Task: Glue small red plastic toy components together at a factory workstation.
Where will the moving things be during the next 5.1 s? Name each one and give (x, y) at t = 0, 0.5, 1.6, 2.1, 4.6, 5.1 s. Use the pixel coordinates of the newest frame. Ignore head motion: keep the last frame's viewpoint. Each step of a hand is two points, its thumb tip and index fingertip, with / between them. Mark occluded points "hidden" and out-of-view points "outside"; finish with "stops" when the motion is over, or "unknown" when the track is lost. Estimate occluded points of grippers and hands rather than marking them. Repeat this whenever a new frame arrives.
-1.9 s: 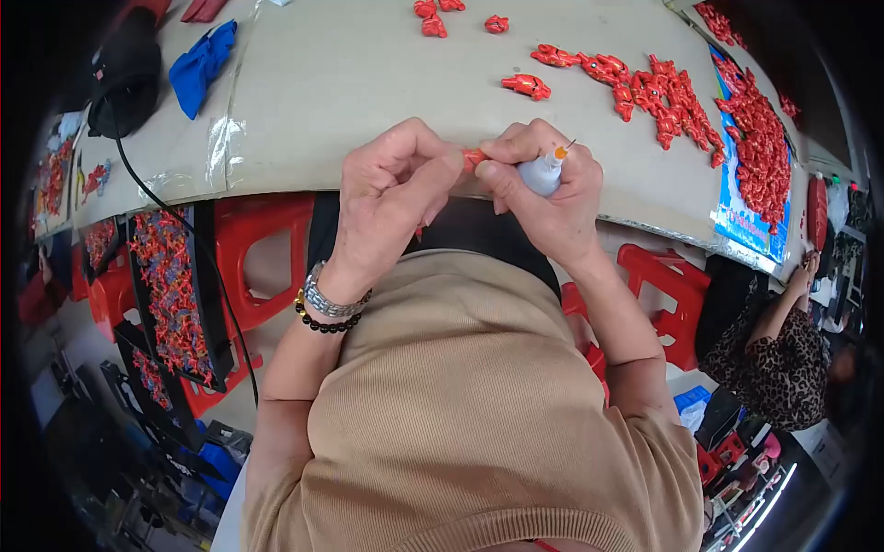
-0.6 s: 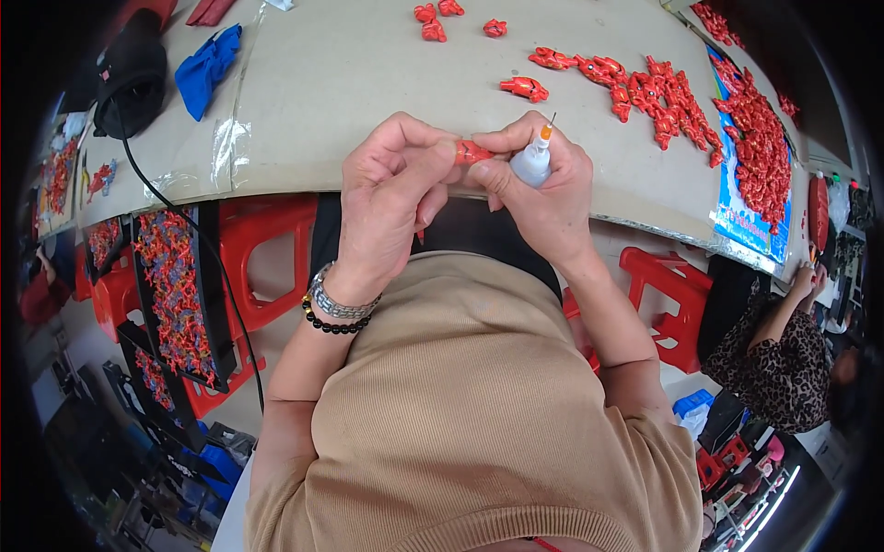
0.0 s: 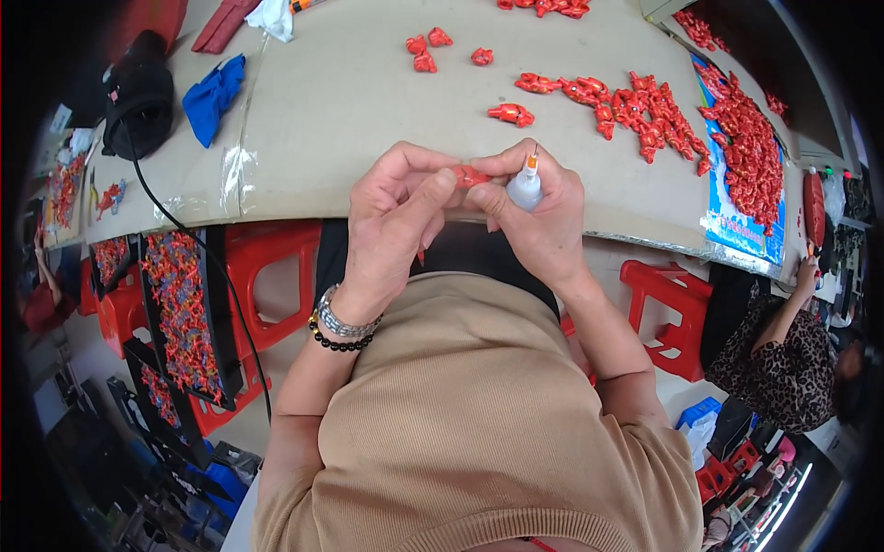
white glue bottle with orange nozzle: (525, 188) (604, 133) (535, 179) (519, 180) stops
assembled red plastic toy body: (470, 177) (562, 123) (550, 107) stops
small tapered red plastic toy part: (421, 255) (449, 195) (429, 162) stops
left hand: (448, 172)/(453, 167) (417, 168)/(447, 152) (399, 153)/(442, 153) (394, 151)/(437, 165) (405, 155)/(435, 164) (405, 157)/(428, 153)
right hand: (465, 185)/(484, 178) (572, 123)/(585, 115) (536, 190)/(548, 160) (521, 190)/(526, 166) (532, 186)/(533, 167) (536, 189)/(535, 168)

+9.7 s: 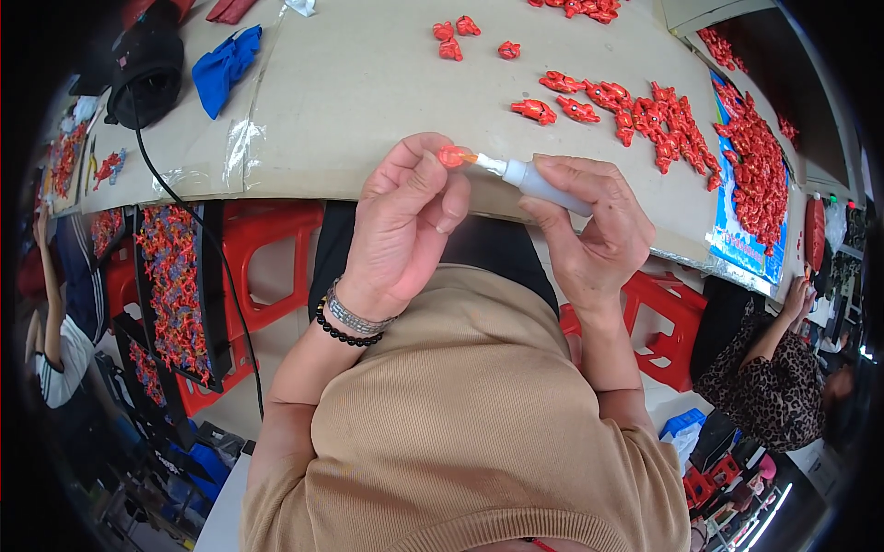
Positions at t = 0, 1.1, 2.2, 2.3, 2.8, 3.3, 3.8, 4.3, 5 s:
white glue bottle with orange nozzle: (540, 184) (544, 186) (539, 191) (543, 190) (598, 105) (469, 44) (564, 103) (578, 159) (576, 170)
small red plastic toy torso part: (450, 50) (450, 50) (450, 50) (450, 50) (450, 50) (444, 50) (498, 105) (503, 157) (501, 168)
right hand: (533, 196)/(549, 168) (531, 199)/(550, 169) (530, 204)/(549, 177) (533, 202)/(553, 177) (566, 118)/(584, 77) (468, 55)/(455, 35) (511, 117)/(505, 87) (510, 166)/(521, 140) (512, 161)/(514, 155)

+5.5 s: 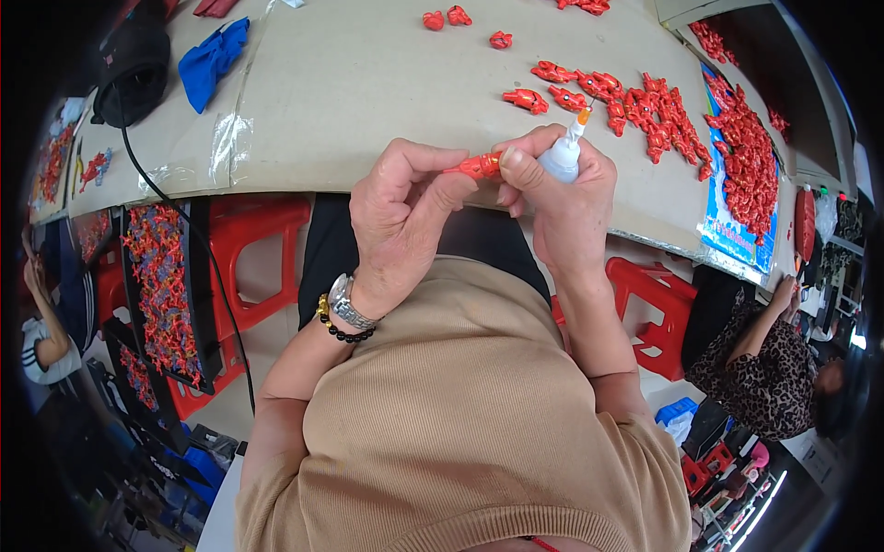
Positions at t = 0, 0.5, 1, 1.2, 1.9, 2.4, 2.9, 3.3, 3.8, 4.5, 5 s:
white glue bottle with orange nozzle: (562, 157) (550, 159) (554, 157) (554, 179) (542, 196) (559, 193) (613, 149) (618, 162) (638, 165) (650, 162) (639, 162)
small tapered red plastic toy part: (470, 168) (471, 172) (471, 158) (472, 153) (476, 167) (484, 167) (567, 120) (575, 129) stops
small red plastic toy torso part: (490, 163) (489, 168) (495, 156) (496, 154) (490, 168) (506, 165) (590, 120) (598, 128) stops
small red plastic toy part: (500, 40) (500, 40) (500, 40) (500, 40) (500, 40) (500, 40) (500, 40) (500, 40) (491, 35) (487, 39) (475, 39)
left hand: (467, 173)/(455, 160) (473, 178)/(465, 166) (472, 163)/(463, 149) (463, 156)/(463, 142) (467, 166)/(475, 156) (468, 166)/(473, 148) (435, 57)/(423, 13) (490, 54)/(469, 10) (477, 38)/(472, 31) (499, 61)/(470, 38) (470, 47)/(455, 42)
right hand: (501, 149)/(504, 155) (491, 156)/(500, 165) (494, 151)/(502, 154) (486, 167)/(507, 147) (477, 182)/(499, 164) (503, 176)/(516, 163) (590, 132)/(604, 123) (595, 142)/(610, 131) (611, 140)/(621, 131) (619, 140)/(624, 133) (609, 139)/(616, 135)

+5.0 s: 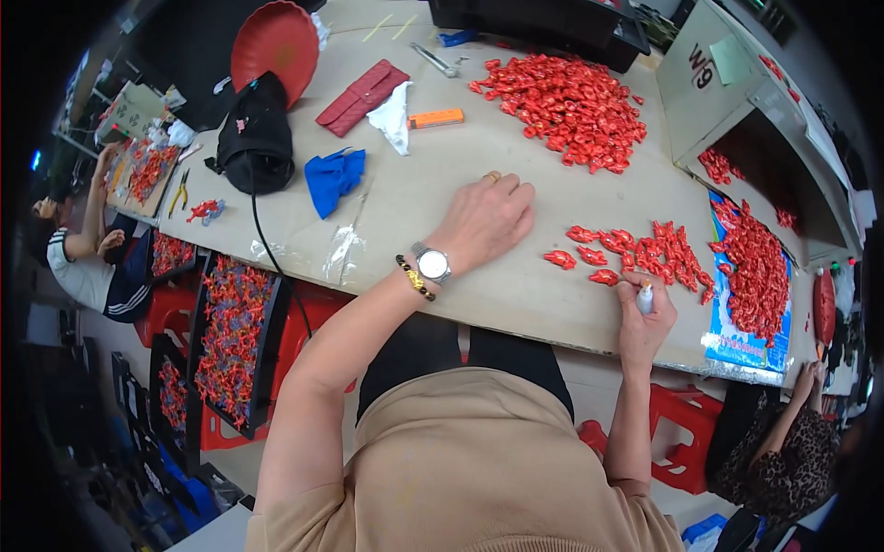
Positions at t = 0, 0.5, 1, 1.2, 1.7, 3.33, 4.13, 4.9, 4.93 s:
slim orange box: (437, 119) (437, 119) (447, 114) (451, 112) (419, 98) stops
left hand: (524, 211)/(514, 206) (507, 181)/(495, 179) (447, 122)/(442, 106) (448, 123)/(439, 118) (468, 94)/(464, 75) (500, 174)/(494, 159) (481, 174)/(464, 171) (473, 187)/(450, 190) (471, 186)/(447, 190)

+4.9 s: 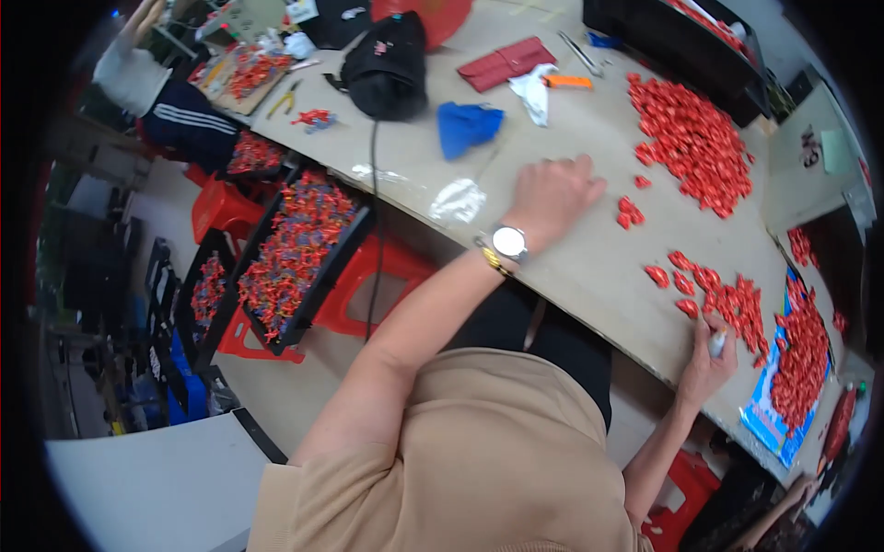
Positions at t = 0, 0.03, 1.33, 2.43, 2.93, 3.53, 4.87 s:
white glue bottle with orange nozzle: (717, 344) (717, 345) (688, 340) (676, 335) (652, 333) (645, 330) hidden
left hand: (596, 183)/(575, 179) (595, 182)/(572, 177) (632, 291)/(620, 281) (588, 270)/(607, 289) (580, 264)/(606, 291) (579, 265)/(596, 297) (581, 266)/(600, 295)
right hand: (704, 323)/(707, 321) (704, 322)/(707, 320) (664, 318)/(671, 313) (661, 341)/(684, 330) (642, 341)/(660, 329) (635, 336)/(651, 328) unknown

